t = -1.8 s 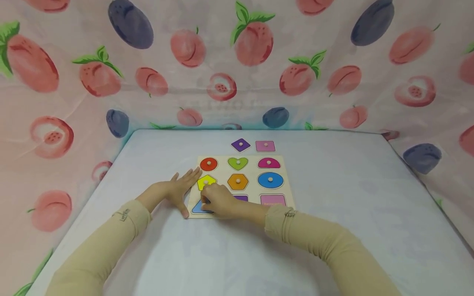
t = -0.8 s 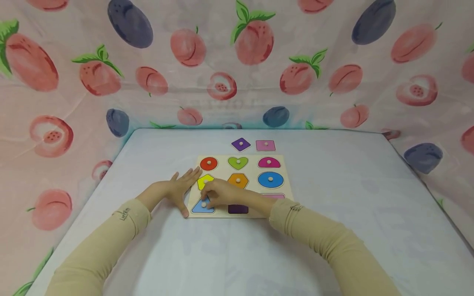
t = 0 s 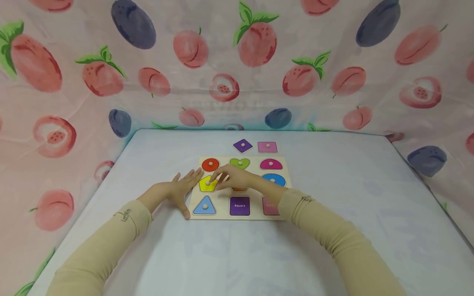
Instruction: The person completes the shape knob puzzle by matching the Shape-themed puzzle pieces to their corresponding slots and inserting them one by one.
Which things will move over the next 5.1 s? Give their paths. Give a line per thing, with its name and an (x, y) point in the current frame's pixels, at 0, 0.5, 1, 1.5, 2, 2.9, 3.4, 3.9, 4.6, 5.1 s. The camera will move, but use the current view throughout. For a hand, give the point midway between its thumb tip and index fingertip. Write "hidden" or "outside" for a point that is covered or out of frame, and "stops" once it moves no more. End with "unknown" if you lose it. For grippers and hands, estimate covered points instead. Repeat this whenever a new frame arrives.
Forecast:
purple square puzzle piece: (243, 146) (243, 146) (243, 146) (242, 146) (241, 144) (243, 145) (243, 144) (243, 146) (246, 153) (243, 159)
right hand: (214, 185) (223, 168) (230, 159) (236, 150) (238, 145) (243, 145) (243, 143) (244, 145) (246, 152) (243, 158)

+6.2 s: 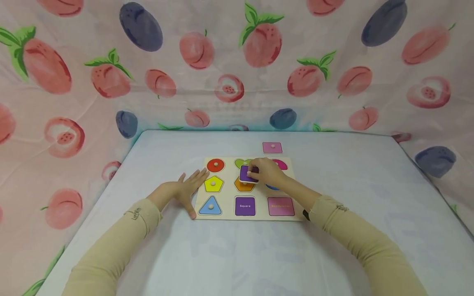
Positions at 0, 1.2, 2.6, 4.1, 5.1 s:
purple square puzzle piece: (250, 173) (245, 200) (243, 206) stops
right hand: (250, 174) (245, 199) (243, 207) (241, 198) (259, 166)

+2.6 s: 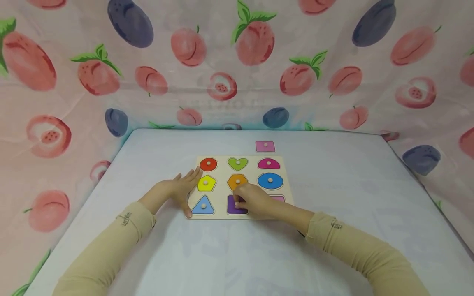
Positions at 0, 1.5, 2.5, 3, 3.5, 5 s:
right hand: (237, 206) (235, 197) (253, 165) (257, 148) (264, 143) (268, 145)

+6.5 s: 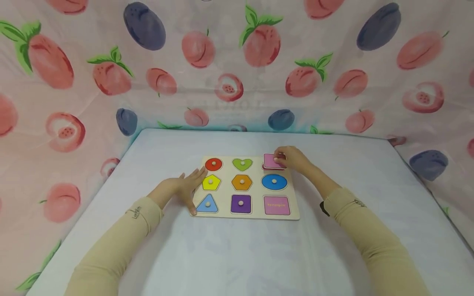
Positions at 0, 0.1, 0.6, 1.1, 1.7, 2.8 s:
pink rectangle puzzle piece: (274, 161) (274, 163) (276, 175) (280, 192) (279, 202) (279, 203)
right hand: (276, 158) (276, 161) (278, 174) (282, 191) (279, 202) (278, 206)

